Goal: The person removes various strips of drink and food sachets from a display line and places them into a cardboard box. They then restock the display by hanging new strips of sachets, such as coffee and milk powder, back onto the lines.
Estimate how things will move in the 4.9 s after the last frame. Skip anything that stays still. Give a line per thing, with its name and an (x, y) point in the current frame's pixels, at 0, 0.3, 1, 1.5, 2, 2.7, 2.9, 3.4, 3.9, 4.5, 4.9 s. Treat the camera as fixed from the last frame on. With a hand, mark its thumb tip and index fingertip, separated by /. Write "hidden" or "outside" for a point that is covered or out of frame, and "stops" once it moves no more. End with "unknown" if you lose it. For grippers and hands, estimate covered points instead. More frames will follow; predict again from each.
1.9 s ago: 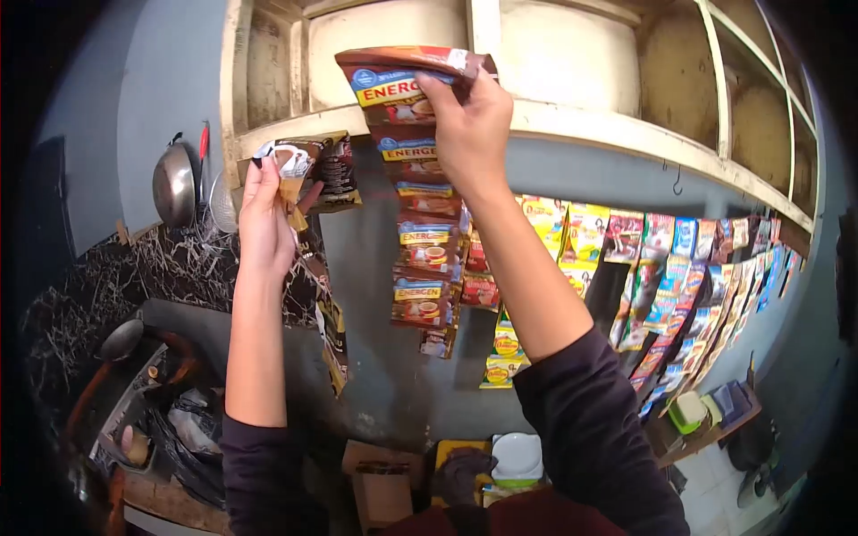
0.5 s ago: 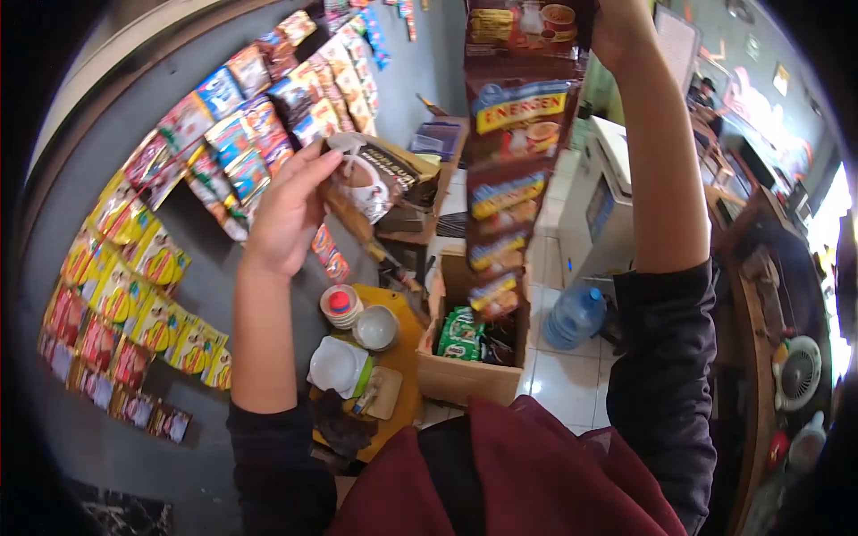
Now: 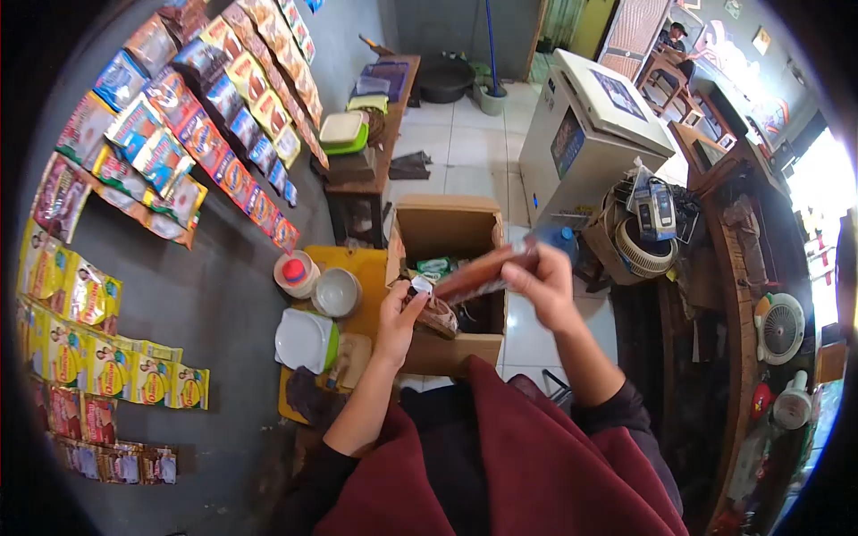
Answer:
brown Energen sachet strip: (480, 275) (485, 270) (462, 291) (438, 280) hidden hidden hidden hidden hidden hidden hidden
dark brown and gold coffee sachet strip: (432, 308) (429, 300) (423, 286) (420, 311) hidden hidden hidden hidden hidden hidden hidden
gold Coffeemix sachet strip: (118, 464) (118, 464) (118, 464) (118, 464) (95, 444) (90, 458) (83, 472) hidden hidden hidden hidden
red Good Day sachet strip: (74, 413) (74, 413) (74, 413) (74, 413) (65, 409) (68, 396) (56, 366) hidden (36, 309) hidden hidden
left hand: (422, 293)/(426, 294) (423, 290)/(422, 291) (432, 316)/(425, 307) (269, 374)/(259, 352) unknown
right hand: (504, 273)/(499, 256) (509, 256)/(501, 255) (442, 318)/(457, 308) (398, 274)/(380, 241) unknown

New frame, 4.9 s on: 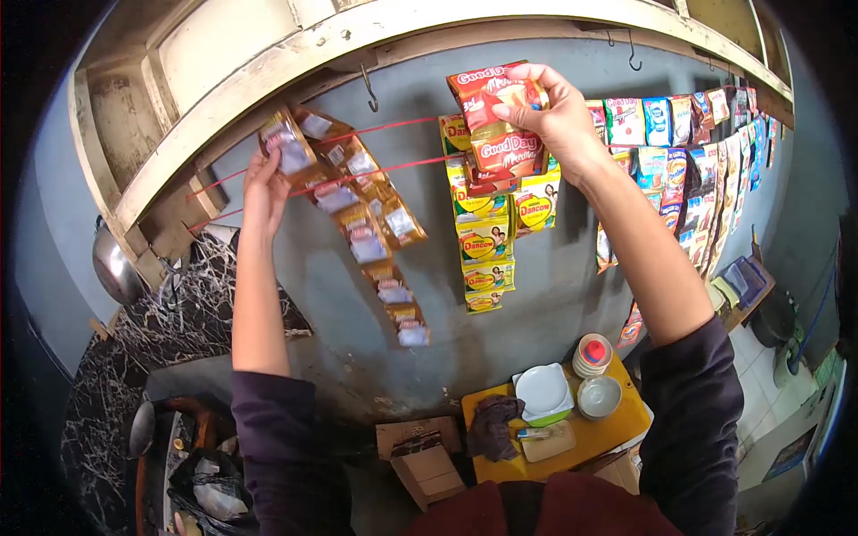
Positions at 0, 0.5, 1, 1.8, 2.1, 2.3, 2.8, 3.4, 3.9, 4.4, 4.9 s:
gold Coffeemix sachet strip: (349, 208) (340, 218) (349, 219) (361, 263) (362, 258) (345, 260) (337, 289) (342, 250) (332, 280) (330, 263) (341, 283)
red Good Day sachet strip: (499, 127) (507, 126) (509, 136) (510, 150) (515, 151) (511, 143) (506, 133) (416, 61) (407, 212) (414, 216) (405, 242)
left hand: (260, 145)/(269, 137) (281, 128)/(290, 117) (278, 132)/(281, 126) (332, 202)/(295, 208) (346, 248)/(351, 241) (318, 207)/(324, 202) (322, 263)/(327, 250) (329, 246)/(330, 229) (305, 239)/(306, 221) (314, 239)/(313, 219) (338, 317)/(340, 294)
right hand: (496, 107)/(507, 81) (512, 113)/(524, 90) (518, 133)/(528, 105) (511, 157)/(525, 129) (512, 161)/(528, 130) (513, 149)/(528, 118) (503, 136)/(502, 123) outside (327, 169)/(336, 175) (309, 153)/(315, 150) (315, 173)/(320, 172)

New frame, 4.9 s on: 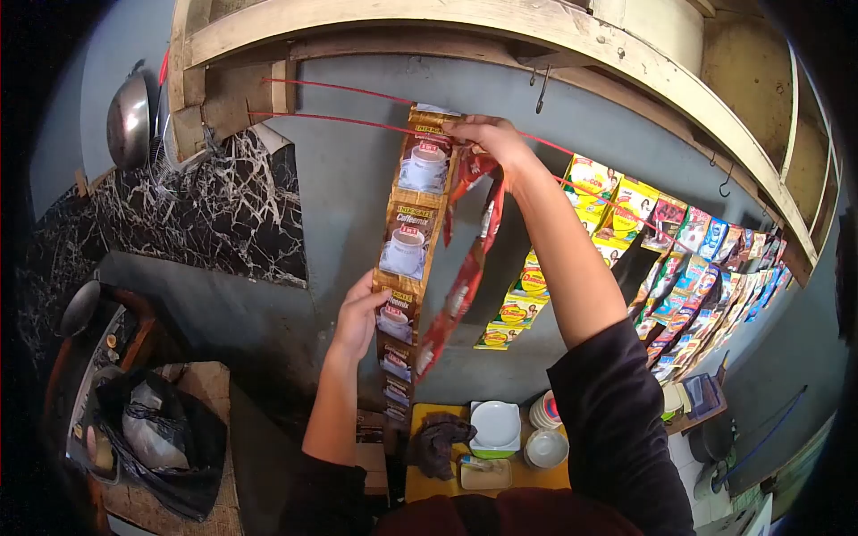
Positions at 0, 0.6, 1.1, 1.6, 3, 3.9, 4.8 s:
gold Coffeemix sachet strip: (406, 255) (377, 292) (391, 286) (394, 445) (766, 467) (613, 507) hidden
red Good Day sachet strip: (472, 241) (481, 264) (477, 228) (557, 399) outside (616, 532) hidden
left hand: (390, 289)/(399, 265) (349, 347)/(362, 337) (366, 344)/(379, 341) (418, 488)/(359, 394) (804, 421)/(814, 403) (605, 529)/(613, 505) (623, 245)/(632, 231)
right hand: (450, 131)/(452, 134) (479, 174)/(483, 174) (470, 154)/(479, 123) (585, 335)/(571, 317) outside (616, 532)/(628, 526) (677, 336)/(680, 306)

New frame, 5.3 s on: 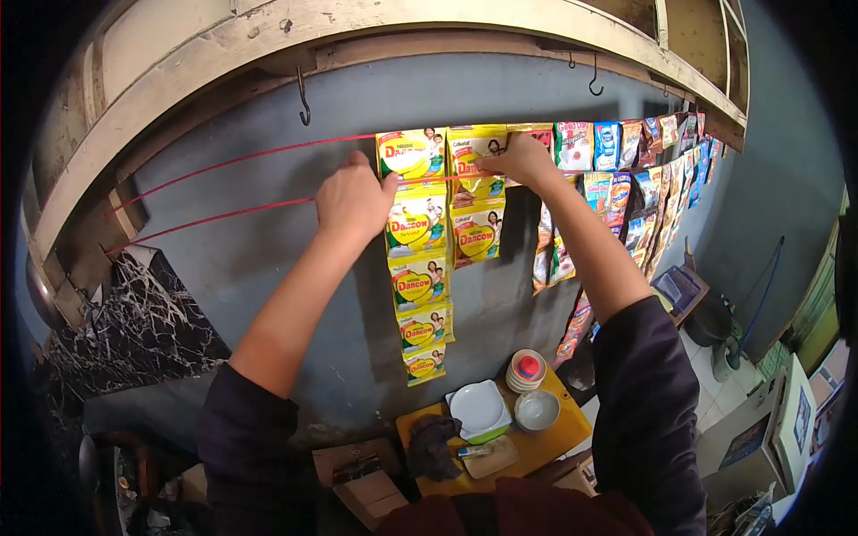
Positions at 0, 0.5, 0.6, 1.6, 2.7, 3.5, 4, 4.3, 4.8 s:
long yellow Dancow sachet strip: (418, 248) (407, 221) (406, 210) (399, 205) (474, 258) (402, 348) (569, 348) (686, 347) (734, 376)
short yellow Dancow chocolate sachet strip: (477, 194) (488, 140) (485, 139) (463, 151) (446, 145) (489, 115) (675, 330) (718, 392) (720, 444)
left hand: (392, 172)/(372, 171) (376, 79)/(382, 94) (371, 62)/(375, 77) (368, 98)/(332, 72) (390, 203)/(333, 181) (374, 323)/(347, 294) (520, 360)/(498, 305) (697, 311)/(698, 296) (753, 352)/(750, 337)
right hand: (485, 165)/(509, 156) (490, 75)/(496, 87) (485, 79)/(496, 85) (413, 59)/(422, 91) (429, 54)/(424, 64) (515, 58)/(506, 48) (711, 274)/(726, 250) (730, 392)/(740, 377) (735, 443)/(742, 441)

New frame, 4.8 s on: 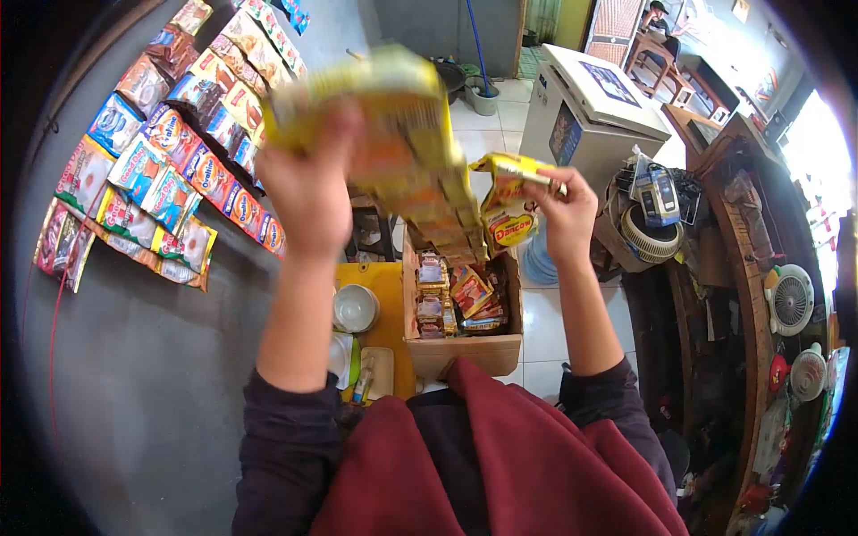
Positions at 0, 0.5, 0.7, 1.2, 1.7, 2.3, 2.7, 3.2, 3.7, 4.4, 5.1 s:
long yellow Dancow sachet strip: (395, 154) (455, 286) (447, 264) (434, 304) stops
short yellow Dancow chocolate sachet strip: (511, 201) (487, 288) (480, 292) hidden hidden hidden hidden hidden hidden hidden hidden
red and black ABC Kopi Mocca sachets: (63, 245) (63, 245) (63, 245) (63, 245) (63, 245) (58, 242) (39, 232) hidden hidden hidden hidden
green and white Good Day Cappuccino strip: (121, 221) (121, 221) (121, 221) (121, 221) (121, 221) (118, 218) (104, 222) (53, 241) (58, 241) (61, 264) hidden
left hand: (350, 115)/(341, 99) (447, 268)/(437, 264) (458, 294)/(436, 259) (446, 324)/(450, 297) (61, 277)/(39, 281) (46, 256)/(39, 274) unknown
right hand: (527, 188)/(536, 178) (474, 279)/(479, 262) (470, 272)/(476, 254) (467, 312)/(463, 298) (113, 181)/(116, 158) (82, 190)/(103, 141) (52, 183)/(65, 160) unknown

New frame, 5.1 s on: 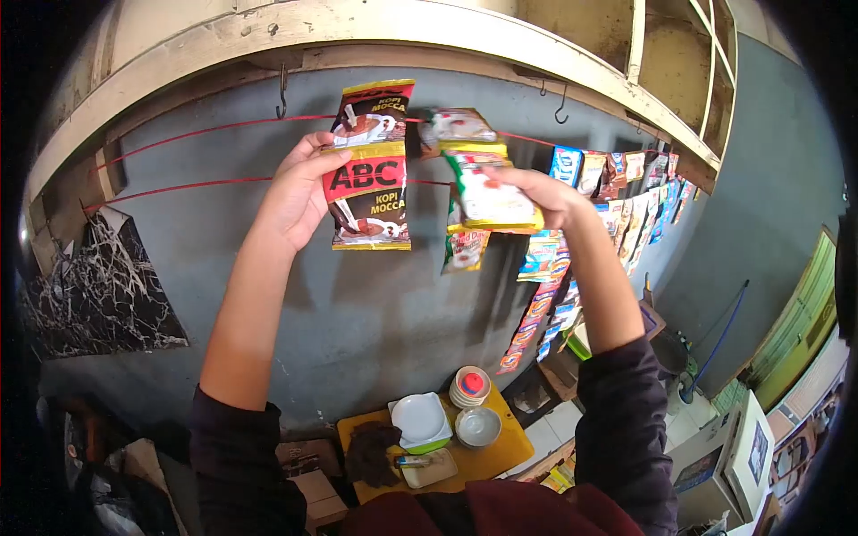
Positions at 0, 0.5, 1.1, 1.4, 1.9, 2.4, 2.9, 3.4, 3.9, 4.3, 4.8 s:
red and black ABC Kopi Mocca sachets: (370, 165) (358, 183) (414, 210) (613, 375) (631, 447) (560, 491) (549, 483) (583, 461) hidden hidden hidden
green and white Good Day Cappuccino strip: (480, 188) (551, 185) (722, 214) (700, 383) (675, 477) (596, 496) (578, 495) (605, 468) hidden hidden hidden
blue Good Day Coolin sachet strip: (540, 255) (540, 255) (540, 255) (540, 255) (540, 255) (540, 255) (540, 255) (540, 255) (547, 239) (527, 242) (493, 176)
orange Ovaltine sachet strip: (539, 306) (539, 306) (539, 306) (539, 306) (539, 306) (539, 306) (539, 306) (539, 306) (541, 289) (532, 285) (568, 201)
left hand: (344, 150)/(334, 138) (334, 179)/(323, 165) (371, 206)/(359, 180) (559, 363)/(562, 334) (609, 448)/(607, 438) (565, 488)/(567, 479) (530, 517)/(541, 498) (543, 262)/(533, 236) (542, 244)/(532, 239) (524, 211)/(524, 212) (485, 143)/(493, 138)
right hand: (493, 167)/(478, 184) (598, 195)/(611, 164) unknown

